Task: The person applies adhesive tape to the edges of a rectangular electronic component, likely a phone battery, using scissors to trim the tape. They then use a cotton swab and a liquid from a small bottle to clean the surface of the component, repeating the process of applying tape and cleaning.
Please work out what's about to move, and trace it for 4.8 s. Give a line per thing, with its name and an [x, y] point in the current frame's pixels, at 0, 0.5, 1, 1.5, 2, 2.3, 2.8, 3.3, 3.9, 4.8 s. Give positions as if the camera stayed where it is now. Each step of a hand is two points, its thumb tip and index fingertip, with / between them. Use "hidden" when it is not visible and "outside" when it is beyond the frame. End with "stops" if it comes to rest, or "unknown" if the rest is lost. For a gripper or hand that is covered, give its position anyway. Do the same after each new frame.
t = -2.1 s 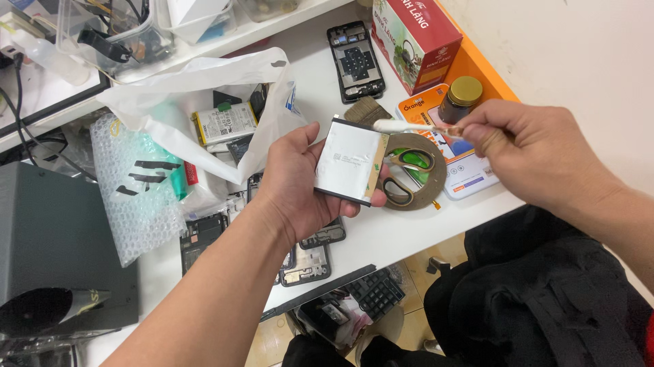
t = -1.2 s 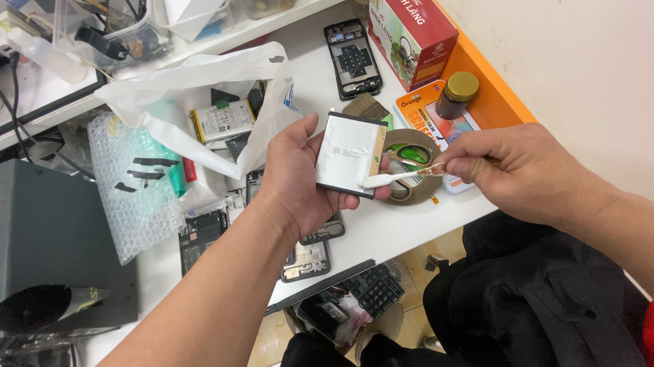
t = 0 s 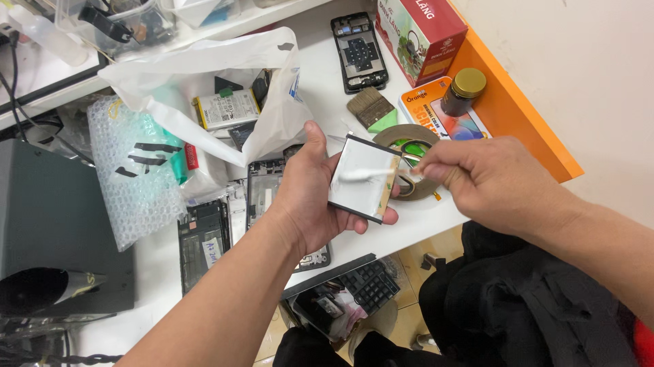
silver phone battery: [364, 178] [374, 147] [324, 174] [322, 193] [348, 212] [355, 218] [345, 206] [360, 173] [370, 185] [365, 126]
white-headed toothbrush: [406, 173] [464, 144] [465, 151] [465, 151] [465, 151] [465, 151] [465, 151] [465, 151] [465, 151] hidden
roll of brown adhesive tape: [407, 161] [407, 161] [407, 161] [407, 161] [407, 161] [405, 162] [406, 155] [428, 195] [426, 229] [461, 209]
scissors with tan handles: [402, 162] [402, 162] [380, 151] [365, 152] [415, 116] [427, 120] stops
left hand: [311, 117]/[392, 158] [378, 149]/[376, 148] [328, 183]/[319, 175] [322, 206]/[327, 198] [342, 222]/[353, 214] [348, 227]/[358, 218] [346, 217]/[345, 209] [357, 178]/[353, 185] [336, 178]/[340, 166] [380, 127]/[376, 106]
right hand: [437, 164]/[428, 163] [473, 156]/[471, 143] [396, 203]/[401, 165] [392, 188]/[398, 145] [427, 147]/[452, 116] [419, 157]/[429, 135] [393, 186]/[387, 148] [456, 186]/[414, 150] [417, 194]/[389, 185] [448, 139]/[426, 147]

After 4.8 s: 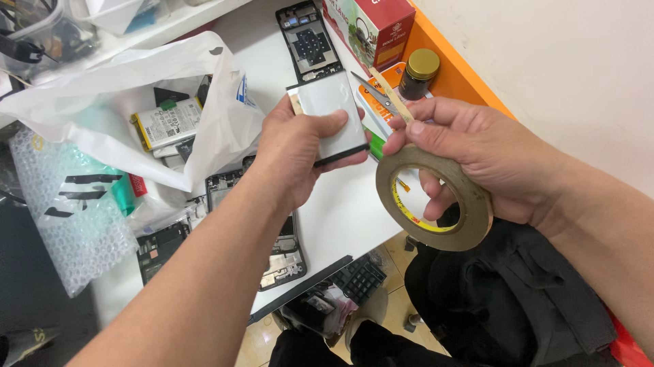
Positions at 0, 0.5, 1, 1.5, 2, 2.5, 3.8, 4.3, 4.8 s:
silver phone battery: [327, 117] [321, 110] [321, 109] [314, 115] [310, 117] [310, 119] [313, 127] [309, 127] [304, 121]
roll of brown adhesive tape: [433, 197] [424, 185] [423, 197] [407, 200] [411, 202] [411, 205] [420, 207] [425, 208] [437, 217]
left hand: [342, 116]/[337, 94] [324, 83]/[332, 71] [317, 83]/[336, 56] [310, 87]/[330, 55] [323, 80]/[347, 74] [322, 77]/[345, 78] [314, 78]/[329, 75] [305, 82]/[314, 74] [288, 72]/[296, 64]
right hand: [413, 123]/[392, 133] [404, 112]/[380, 111] [385, 106]/[374, 133] [364, 114]/[359, 142] [363, 118]/[360, 143] [365, 119]/[357, 141] [361, 124]/[357, 151] [349, 132]/[357, 160] [344, 140]/[363, 156]

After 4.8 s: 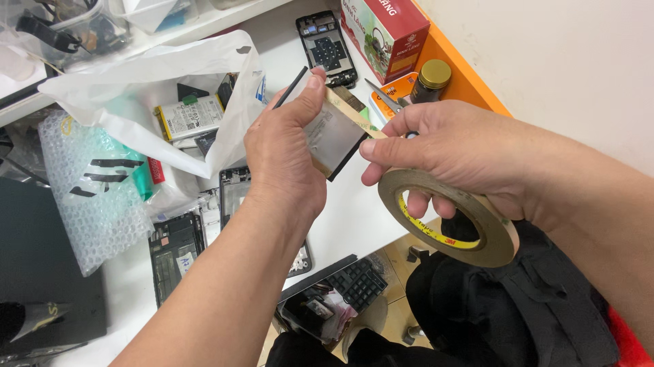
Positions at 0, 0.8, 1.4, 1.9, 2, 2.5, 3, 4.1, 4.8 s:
silver phone battery: [324, 123] [320, 128] [318, 129] [318, 128] [319, 127] [316, 130] [329, 143] [348, 205] [343, 204]
roll of brown adhesive tape: [448, 214] [433, 210] [429, 208] [430, 204] [430, 203] [429, 204] [440, 205] [450, 185] [442, 187]
left hand: [313, 77]/[320, 71] [305, 75]/[319, 70] [304, 77]/[314, 70] [304, 75]/[316, 71] [305, 77]/[316, 71] [331, 101]/[316, 80] [318, 100]/[312, 100] [354, 179]/[353, 175] [347, 179]/[345, 175]
right hand: [362, 141]/[377, 159] [363, 134]/[364, 177] [357, 130]/[364, 177] [353, 125]/[367, 175] [353, 125]/[367, 175] [352, 124]/[371, 174] [361, 133]/[381, 176] [365, 187]/[385, 195] [365, 186]/[375, 181]

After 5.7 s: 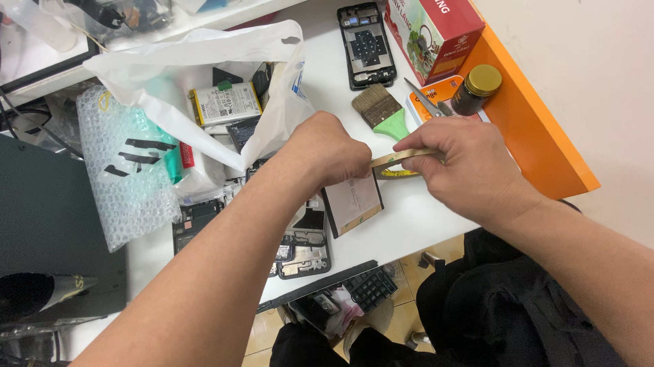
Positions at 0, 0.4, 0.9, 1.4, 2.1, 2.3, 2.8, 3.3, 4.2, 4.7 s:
silver phone battery: [352, 198] [345, 205] [343, 210] [345, 210] [340, 219] [343, 221] [343, 220] [344, 220] [339, 221] [343, 215]
roll of brown adhesive tape: [412, 163] [405, 141] [399, 151] stops
scissors with tan handles: [434, 110] [434, 110] [434, 110] [457, 132] [417, 242] [416, 245] [408, 239] [411, 237] [462, 162] [478, 125]
left hand: [360, 172]/[338, 169] [353, 175]/[333, 176] [354, 187]/[346, 184] [343, 199]/[341, 176] [336, 202]/[330, 190] [331, 198]/[332, 190] [326, 199]/[325, 183] [329, 202]/[326, 184] [336, 188]/[340, 200] [338, 174]/[345, 188]
right hand: [410, 162]/[402, 150] [406, 152]/[394, 148] [396, 190]/[390, 172] [458, 152]/[474, 152] [407, 268]/[447, 274] [402, 270]/[448, 275] [396, 267]/[443, 262] [398, 265]/[448, 258] [466, 192]/[497, 182] [478, 151]/[510, 150]

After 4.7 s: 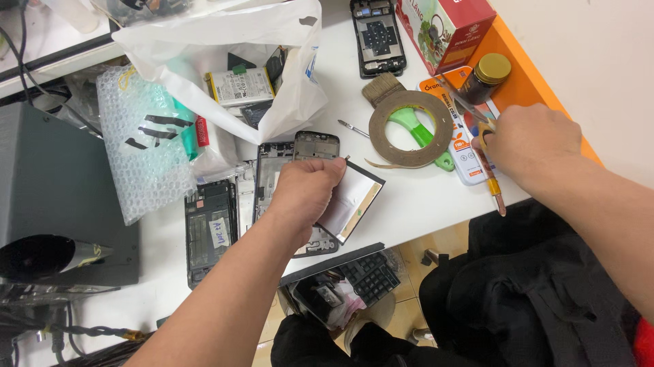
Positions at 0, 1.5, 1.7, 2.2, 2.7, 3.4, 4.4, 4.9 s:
silver phone battery: [347, 201] [375, 193] [354, 197] [328, 208] [352, 153] [338, 107] [350, 147] [375, 181]
roll of brown adhesive tape: [411, 128] [411, 128] [411, 128] [419, 132] [377, 91] [364, 65] [353, 70] [353, 70]
left hand: [344, 161]/[350, 176] [355, 185]/[357, 179] [333, 157]/[340, 177] [304, 168]/[318, 183] [340, 81]/[351, 110] [326, 51]/[341, 79] [339, 70]/[353, 111] [374, 172]/[377, 157]
right hand: [480, 144]/[510, 144] [398, 149]/[379, 178] [380, 193]/[367, 198] [417, 176]/[427, 162] [383, 96]/[410, 127] [370, 84]/[383, 99] [392, 130]/[405, 118] [418, 168]/[428, 153]

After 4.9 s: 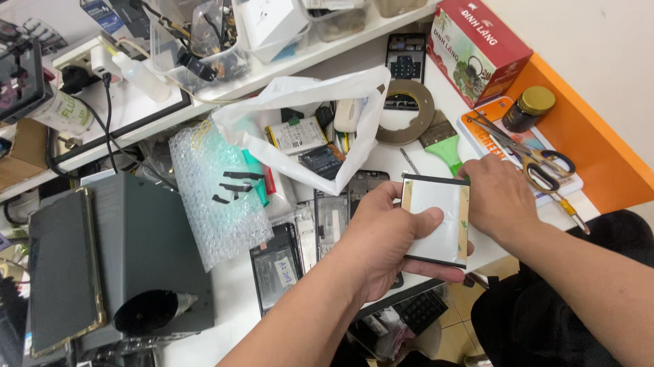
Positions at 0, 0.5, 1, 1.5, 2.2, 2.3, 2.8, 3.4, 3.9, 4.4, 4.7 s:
silver phone battery: [435, 220] [405, 237] [412, 215] [400, 169] [396, 166] [396, 168] [400, 173] [395, 172] [399, 174] [397, 172] [402, 166]
white-headed toothbrush: [547, 189] [532, 182] [521, 176] [500, 168] [490, 186] [495, 161] [472, 149] [446, 184] [450, 151] [462, 118] [468, 121]
scissors with tan handles: [525, 155] [512, 154] [504, 170] stops
left hand: [437, 213]/[432, 197] [383, 206]/[417, 213] [383, 171]/[439, 192] [379, 145]/[428, 149] [373, 137]/[424, 147] [372, 139]/[424, 148] [377, 152]/[434, 157] [371, 151]/[428, 155] [347, 126]/[431, 155] [341, 121]/[428, 152] [345, 117]/[433, 150]
right hand: [459, 195]/[466, 180] [502, 168]/[528, 144] [523, 201]/[530, 197] [532, 173]/[531, 202] [515, 177]/[523, 198] [519, 162]/[519, 183] [504, 151]/[504, 173] [468, 181]/[479, 188] [473, 148]/[483, 159] [491, 120]/[503, 146] [500, 122]/[505, 143]

